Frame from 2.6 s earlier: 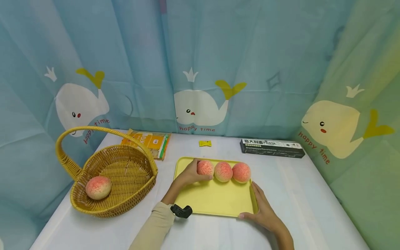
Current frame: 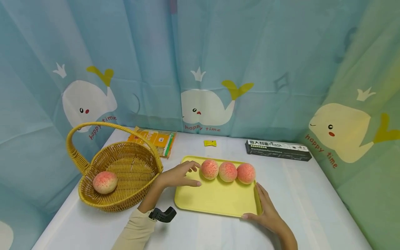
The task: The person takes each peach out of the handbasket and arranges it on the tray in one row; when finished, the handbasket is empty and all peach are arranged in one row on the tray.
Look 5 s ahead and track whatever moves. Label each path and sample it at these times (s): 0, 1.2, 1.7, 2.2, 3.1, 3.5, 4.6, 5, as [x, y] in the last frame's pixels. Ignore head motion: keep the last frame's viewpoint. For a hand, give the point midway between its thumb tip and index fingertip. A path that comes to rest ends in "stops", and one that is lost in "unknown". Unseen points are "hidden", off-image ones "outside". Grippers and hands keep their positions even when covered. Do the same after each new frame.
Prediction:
pink and yellow peach: [105, 182] [105, 182] [105, 182] [106, 182] [107, 183] [110, 182] [113, 177] [118, 172]
left hand: [208, 175] [145, 169] [132, 169] [127, 173] [123, 177] [123, 180] [125, 174] [130, 170]

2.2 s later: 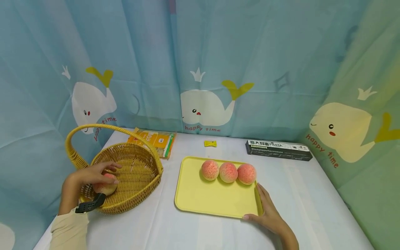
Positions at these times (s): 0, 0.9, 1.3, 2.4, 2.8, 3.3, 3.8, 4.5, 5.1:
pink and yellow peach: [106, 183] [107, 185] [110, 183] [113, 179] [118, 174] [126, 174] [156, 182] [186, 180] [191, 170]
left hand: [127, 175] [123, 179] [123, 181] [125, 176] [130, 172] [139, 173] [167, 184] [197, 181] [200, 169]

